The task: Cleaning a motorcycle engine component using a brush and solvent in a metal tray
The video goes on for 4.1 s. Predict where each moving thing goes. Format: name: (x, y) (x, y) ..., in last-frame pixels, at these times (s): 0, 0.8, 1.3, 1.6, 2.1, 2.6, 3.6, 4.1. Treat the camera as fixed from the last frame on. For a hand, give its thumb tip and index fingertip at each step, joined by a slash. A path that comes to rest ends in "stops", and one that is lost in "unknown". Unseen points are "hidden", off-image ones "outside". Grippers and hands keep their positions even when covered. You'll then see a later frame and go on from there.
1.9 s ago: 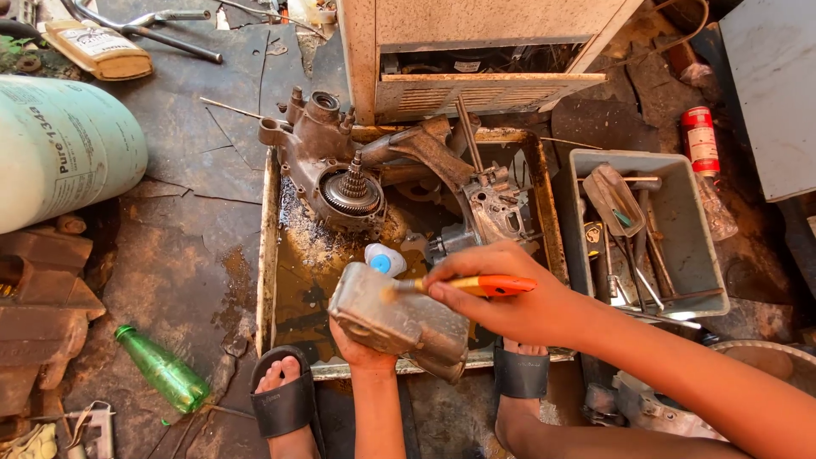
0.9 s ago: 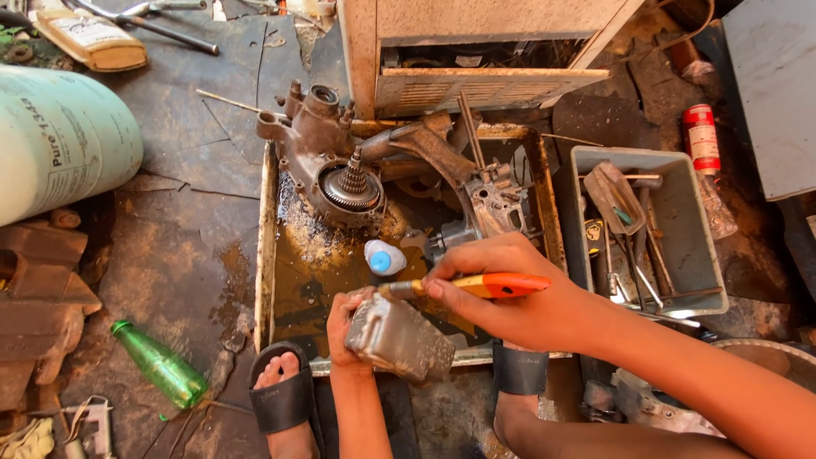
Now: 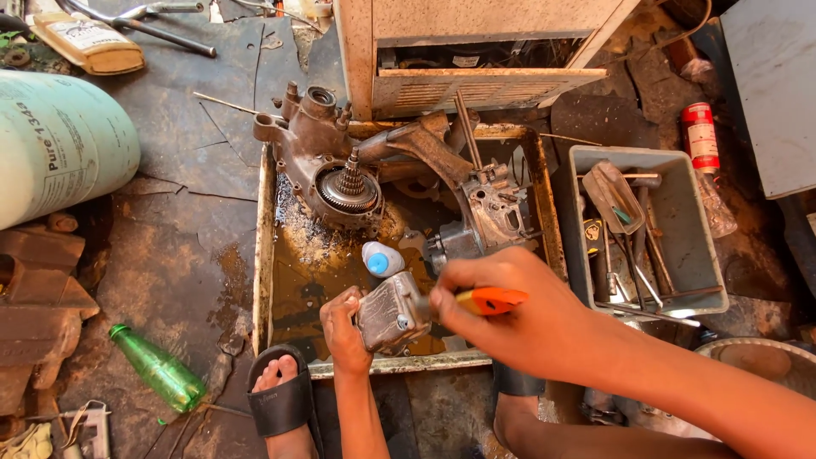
grey metal engine housing: (393, 315) (395, 313) (395, 311) (394, 312) (392, 313) (398, 334) (420, 335) (401, 323)
orange-handled paintbrush: (469, 302) (464, 305) (464, 315) (465, 315) (478, 299) (476, 273) (467, 287) (488, 304)
right hand: (433, 294)/(460, 313) (436, 305)/(469, 318) (429, 317)/(464, 326) (427, 311)/(470, 329) (437, 297)/(466, 320) (440, 274)/(454, 298) (432, 303)/(431, 302) (447, 309)/(450, 314)

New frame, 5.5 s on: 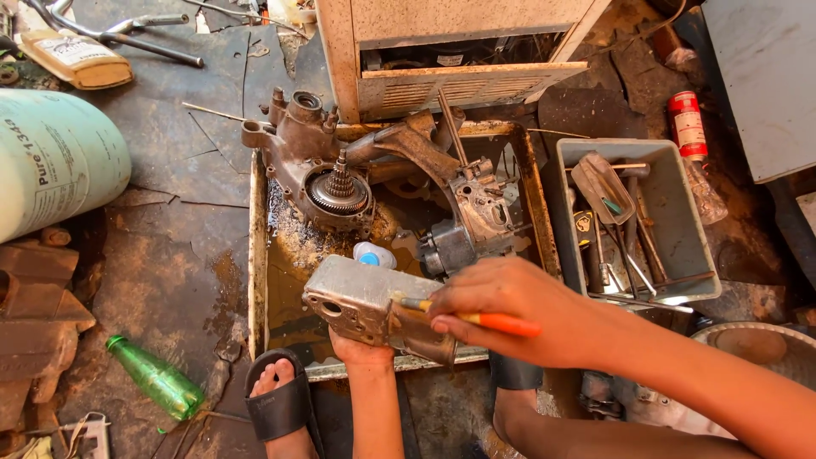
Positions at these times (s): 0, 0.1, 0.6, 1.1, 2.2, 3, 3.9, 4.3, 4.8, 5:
grey metal engine housing: (380, 306) (380, 305) (371, 306) (352, 302) (338, 314) (319, 348) (332, 316) (343, 307) (332, 299) (336, 303)
orange-handled paintbrush: (467, 315) (477, 292) (485, 291) (470, 294) (477, 303) (465, 318) (455, 315) (453, 354) (449, 335) (462, 335)
left hand: (320, 298)/(330, 284) (320, 301)/(330, 287) (317, 299)/(327, 284) (314, 297)/(324, 280) (309, 303)/(319, 285) (307, 306)/(316, 287) (286, 328)/(297, 298) (283, 330)/(293, 299) (276, 315)/(287, 286) (277, 309)/(292, 280)
right hand: (436, 321)/(438, 320) (442, 305)/(453, 308) (453, 299)/(480, 309) (447, 300)/(446, 303) (450, 326)/(441, 325) (434, 341)/(431, 342) (421, 336)/(413, 331) (426, 355)/(438, 351) (421, 356)/(412, 340) (428, 348)/(436, 355)

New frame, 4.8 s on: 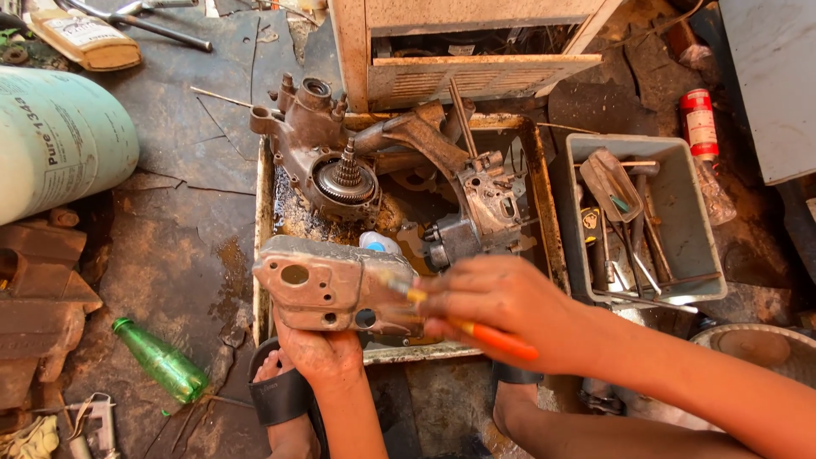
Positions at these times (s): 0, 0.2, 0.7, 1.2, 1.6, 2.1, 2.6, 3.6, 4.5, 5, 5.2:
grey metal engine housing: (338, 288) (342, 292) (368, 294) (394, 265) (389, 268) (377, 264) (369, 261) (337, 271) stops
orange-handled paintbrush: (456, 320) (470, 320) (453, 277) (462, 279) (465, 279) (467, 322) (455, 336) (468, 348) (472, 345) (470, 340) (464, 349)
left hand: (282, 301)/(294, 273) (284, 295)/(299, 267) (296, 287)/(317, 258) (336, 270)/(373, 242) (356, 270)/(374, 251) (353, 275)/(368, 256) (351, 280)/(356, 261) (325, 301)/(328, 285) (324, 294)/(318, 277) (326, 294)/(307, 275) (329, 292)/(318, 279)
right hand: (428, 340)/(420, 325) (436, 331)/(444, 339) (434, 282)/(448, 291) (426, 300)/(441, 305) (434, 308)/(479, 307) (434, 336)/(422, 299) (434, 332)/(428, 320) (442, 352)/(444, 339) (445, 345)/(460, 338) (445, 346)/(454, 336) (441, 348)/(451, 353)

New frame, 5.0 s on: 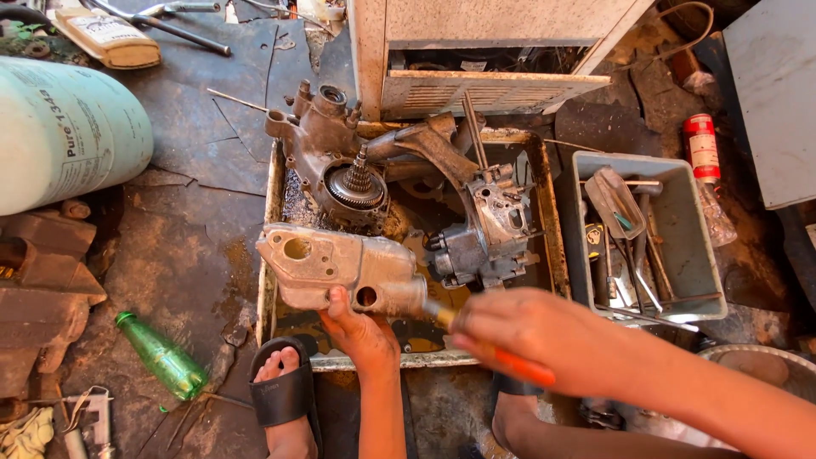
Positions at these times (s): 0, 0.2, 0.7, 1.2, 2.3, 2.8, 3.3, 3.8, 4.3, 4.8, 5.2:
grey metal engine housing: (342, 270) (346, 271) (352, 268) (356, 268) (376, 262) (363, 270) (359, 272) (393, 292) (396, 300) (403, 309) (409, 313)
orange-handled paintbrush: (482, 342) (475, 350) (467, 348) (459, 346) (472, 314) (491, 300) (492, 312) (469, 326) (471, 329) (460, 343) (468, 325)
left hand: (335, 292)/(316, 273) (338, 291)/(325, 277) (345, 289)/(331, 270) (349, 284)/(332, 269) (335, 280)/(346, 258) (301, 279)/(329, 254) (296, 271)/(320, 257) (346, 265)/(380, 275) (353, 270)/(402, 277) (350, 279)/(414, 271) (342, 291)/(424, 272)
right hand: (458, 346)/(466, 338) (453, 349)/(461, 354) (447, 343)/(460, 350) (439, 343)/(449, 346) (448, 324)/(449, 319) (467, 311)/(473, 317) (473, 332)/(473, 334) (454, 344)/(447, 348) (453, 346)/(447, 339) (447, 346)/(443, 346) (442, 340)/(441, 339)

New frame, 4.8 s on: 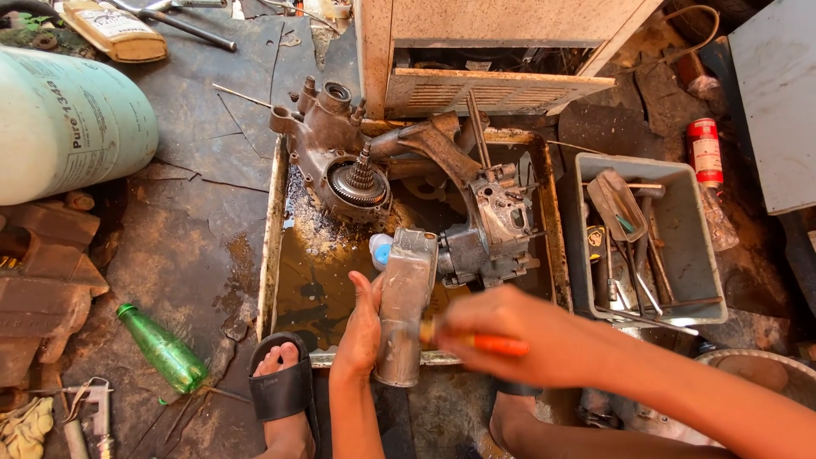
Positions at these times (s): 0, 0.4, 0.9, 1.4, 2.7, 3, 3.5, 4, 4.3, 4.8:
grey metal engine housing: (405, 305) (411, 308) (421, 304) (422, 297) (408, 300) (399, 301) stops
orange-handled paintbrush: (462, 338) (470, 320) (482, 288) (468, 343) (484, 324) (497, 304) (498, 312) (494, 319) (494, 325) (493, 330)
left hand: (353, 274)/(417, 268) (344, 285)/(426, 268) (353, 286)/(431, 262) (351, 284)/(417, 256) (324, 289)/(414, 264) (313, 292)/(411, 262) (306, 288)/(406, 282) (308, 285)/(397, 271) (313, 285)/(404, 278) (311, 285)/(399, 284)
right hand: (448, 341)/(445, 341) (444, 335)/(442, 333) (454, 308)/(449, 302) (442, 350)/(457, 354) (462, 334)/(460, 330) (476, 315)/(471, 309) (478, 323)/(471, 318) (475, 329)/(463, 319) (464, 337)/(459, 334) (466, 344)/(459, 337)

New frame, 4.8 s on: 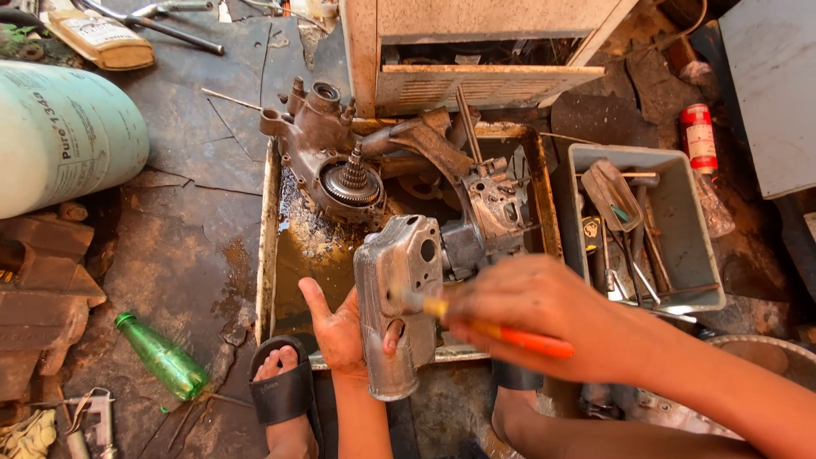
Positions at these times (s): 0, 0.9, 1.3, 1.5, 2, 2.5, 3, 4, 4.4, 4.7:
grey metal engine housing: (396, 303) (398, 305) (399, 303) (398, 303) (390, 302) (379, 308) (380, 307) (393, 300) stops
orange-handled paintbrush: (482, 325) (480, 327) (478, 326) (480, 318) (478, 303) (492, 307) (491, 282) (492, 275) (492, 312) (502, 297)
left hand: (304, 288)/(392, 283) (305, 287)/(392, 279) (307, 290)/(394, 280) (306, 290)/(390, 281) (306, 290)/(384, 283) (304, 292)/(382, 286) (309, 288)/(374, 284) (330, 278)/(401, 265) (334, 275)/(411, 263) (335, 274)/(413, 262)
right hand: (455, 340)/(449, 333) (453, 340)/(444, 331) (453, 337)/(449, 329) (452, 337)/(455, 332) (457, 323)/(448, 317) (461, 321)/(455, 319) (473, 306)/(459, 298) (469, 297)/(462, 287) (471, 308)/(463, 309) (474, 303)/(461, 291)

